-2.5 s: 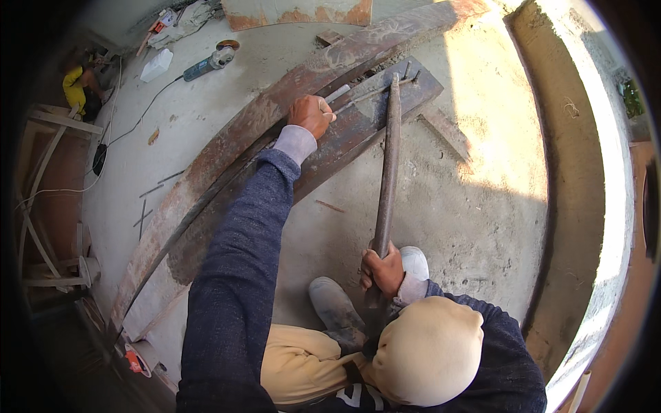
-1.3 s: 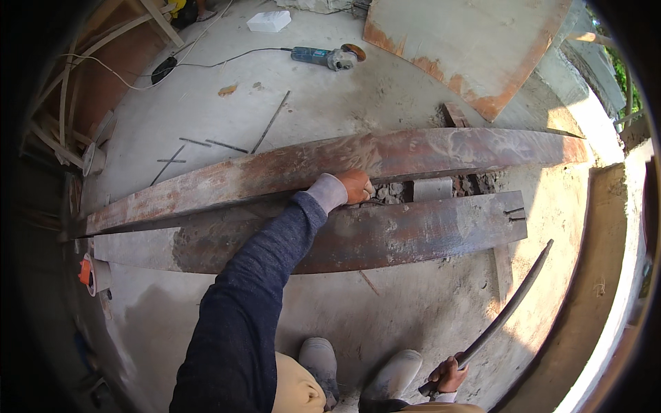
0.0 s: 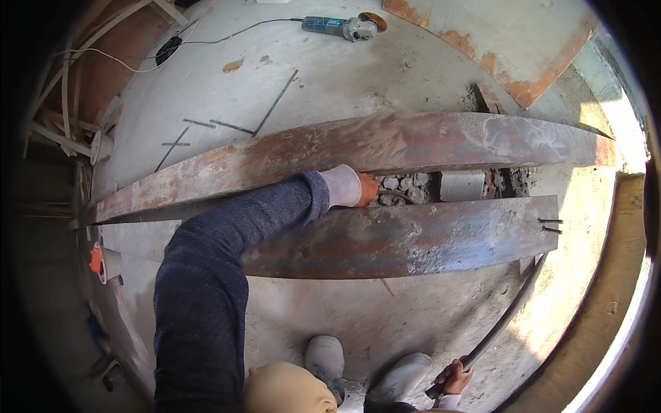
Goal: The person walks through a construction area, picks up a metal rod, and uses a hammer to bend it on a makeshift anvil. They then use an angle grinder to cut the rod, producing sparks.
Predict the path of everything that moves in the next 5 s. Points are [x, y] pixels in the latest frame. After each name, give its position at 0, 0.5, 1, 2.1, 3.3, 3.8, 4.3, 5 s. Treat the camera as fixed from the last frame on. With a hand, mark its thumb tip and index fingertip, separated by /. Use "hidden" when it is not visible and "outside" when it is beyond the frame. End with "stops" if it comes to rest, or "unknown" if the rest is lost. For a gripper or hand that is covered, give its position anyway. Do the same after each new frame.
long steel pipe bending tool: [503, 323] [500, 318] [498, 321] [495, 321] [490, 319] stops
curved thin rebar rod: [393, 193] hidden hidden [355, 266] [434, 337] [518, 271] [529, 246] [504, 249]
left hand: [364, 201]/[365, 189] [364, 195]/[363, 191] [370, 189]/[366, 185] [359, 278]/[349, 267] [354, 344]/[359, 339] [479, 247]/[479, 244] [490, 259]/[492, 260] [486, 305]/[492, 291]
right hand: [456, 362]/[457, 364] [457, 354]/[459, 356] [456, 353]/[459, 354] [452, 351]/[453, 354] [449, 349]/[450, 351] stops

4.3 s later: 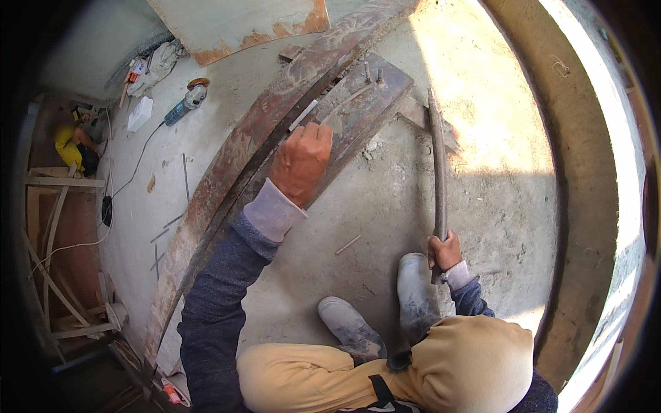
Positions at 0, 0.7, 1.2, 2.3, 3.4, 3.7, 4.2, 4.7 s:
long steel pipe bending tool: [440, 182] [441, 184] [452, 184] [450, 161] [434, 179] [439, 177] [421, 185] [392, 205]
curved thin rebar rod: [343, 104] [353, 128] [360, 114] [347, 126] [350, 128] [350, 128] [341, 131] [329, 138]
left hand: [324, 141]/[323, 140] [395, 172]/[393, 159] [402, 150]/[399, 147] [377, 144]/[386, 153] [380, 147]/[387, 151] [381, 145]/[388, 150] [376, 148]/[380, 153] [347, 157]/[352, 161]
right hand: [429, 239]/[434, 237] [431, 237]/[436, 237] [443, 247]/[447, 246] [488, 234]/[493, 235] [464, 250]/[467, 243] [469, 265]/[478, 259] [441, 275]/[448, 274] [394, 288]/[400, 287]

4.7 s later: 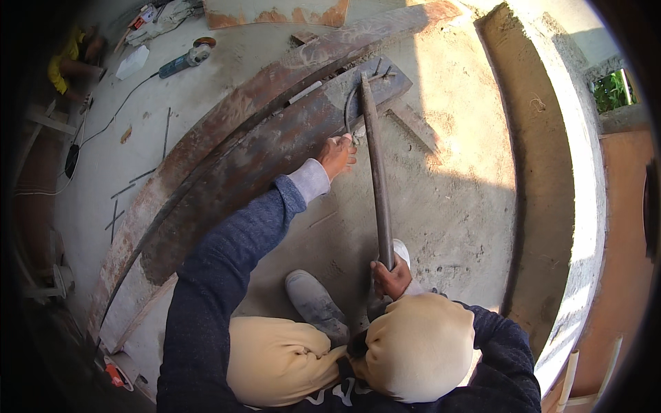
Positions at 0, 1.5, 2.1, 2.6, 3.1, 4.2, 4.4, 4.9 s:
long steel pipe bending tool: [379, 184] [437, 156] [396, 169] [268, 140] [331, 119] [419, 166] [402, 172] [440, 160]
curved thin rebar rod: [347, 105] [392, 72] [388, 72] [373, 72] [373, 72] [389, 76] stops
left hand: [347, 133]/[346, 141] [363, 103]/[356, 100] [369, 114]/[351, 121] [277, 175]/[261, 175] [328, 162]/[319, 161] [352, 102]/[345, 102] [356, 101]/[350, 102] [361, 99]/[358, 101]
right hand: [372, 263]/[376, 264] [467, 232]/[475, 233] [396, 251]/[402, 257] [228, 231]/[232, 239] [357, 215]/[365, 212] [449, 227]/[451, 234] [414, 243]/[418, 247] [463, 223]/[469, 228]

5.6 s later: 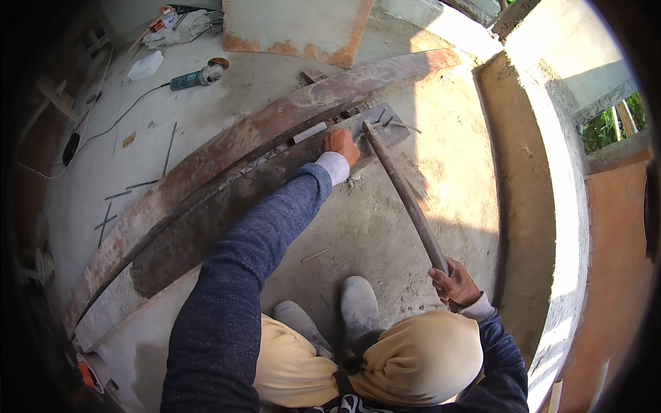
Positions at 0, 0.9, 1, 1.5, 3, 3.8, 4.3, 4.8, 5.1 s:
long steel pipe bending tool: [412, 209] [390, 217] [379, 217] [370, 218] [376, 206] [397, 215] [385, 214] [381, 215] [369, 218]
curved thin rebar rod: [383, 124] [383, 126] [383, 126] [383, 126] [386, 123] [361, 136] [359, 137] [355, 137] [354, 138]
left hand: [352, 148]/[347, 146] [365, 222]/[348, 223] [364, 252]/[349, 247] [387, 332]/[397, 326] [346, 135]/[340, 128] [330, 161]/[323, 159] stops
right hand: [431, 271]/[436, 274] [392, 282]/[395, 281] [381, 283]/[385, 282] [363, 288]/[365, 286] [368, 288]/[374, 284] [407, 284]/[408, 278] [392, 288]/[392, 284] [385, 289]/[387, 284] [364, 290]/[365, 282]

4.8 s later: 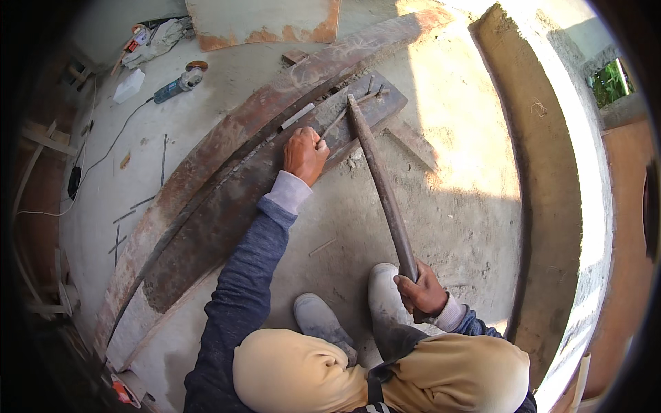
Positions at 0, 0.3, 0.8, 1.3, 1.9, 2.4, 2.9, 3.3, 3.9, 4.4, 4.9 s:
long steel pipe bending tool: [386, 196] [375, 200] [356, 202] [376, 200] [392, 204] [369, 203] [351, 205] [359, 201] [401, 196] [414, 189] [385, 196]
curved thin rebar rod: [342, 114] [340, 115] [331, 116] [342, 112] [342, 121] [338, 117] [336, 112] [333, 109] [351, 107] [366, 98] [366, 95]
left hand: [322, 143]/[316, 143] [321, 140]/[314, 139] [313, 141]/[307, 133] [311, 144]/[306, 141] [317, 156]/[311, 155] [311, 152]/[307, 149] [303, 142]/[300, 140] [302, 142]/[298, 141] [329, 132]/[326, 128] [334, 118]/[333, 114] [333, 118]/[331, 114]
right hand: [398, 279]/[401, 273] [376, 282]/[378, 271] [341, 283]/[347, 271] [380, 281]/[381, 268] [401, 280]/[402, 273] [364, 285]/[367, 268] [330, 281]/[337, 273] [349, 278]/[355, 265] [419, 275]/[424, 269] [434, 264]/[439, 260] [387, 276]/[393, 272]

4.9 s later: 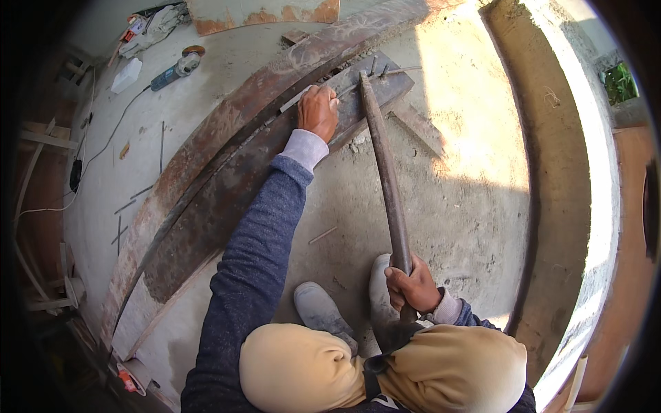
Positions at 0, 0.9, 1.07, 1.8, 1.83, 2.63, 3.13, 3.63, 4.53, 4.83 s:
long steel pipe bending tool: [388, 186] [383, 186] [401, 170] [474, 125] [476, 126] [360, 232] [147, 11] [102, 42] [50, 159] [47, 178]
curved thin rebar rod: [370, 77] [369, 77] [367, 83] [257, 134] [249, 138] [183, 361] [126, 346] [142, 338] [86, 178] [77, 140]
left hand: [335, 101]/[332, 96] [338, 94]/[333, 90] [351, 104]/[344, 101] [238, 172]/[270, 171] [229, 175]/[264, 171] [221, 396]/[222, 397] [141, 379]/[147, 367] [140, 341]/[156, 339] [75, 156]/[85, 149] [68, 118]/[74, 117]
right hand: [388, 270]/[395, 267] [381, 270]/[382, 255] [406, 270]/[408, 256] [492, 236]/[501, 234] [499, 242]/[508, 242] [488, 323]/[496, 311] [151, 23]/[169, 11] [103, 24]/[111, 13] [52, 93]/[52, 90] [42, 158]/[43, 157]

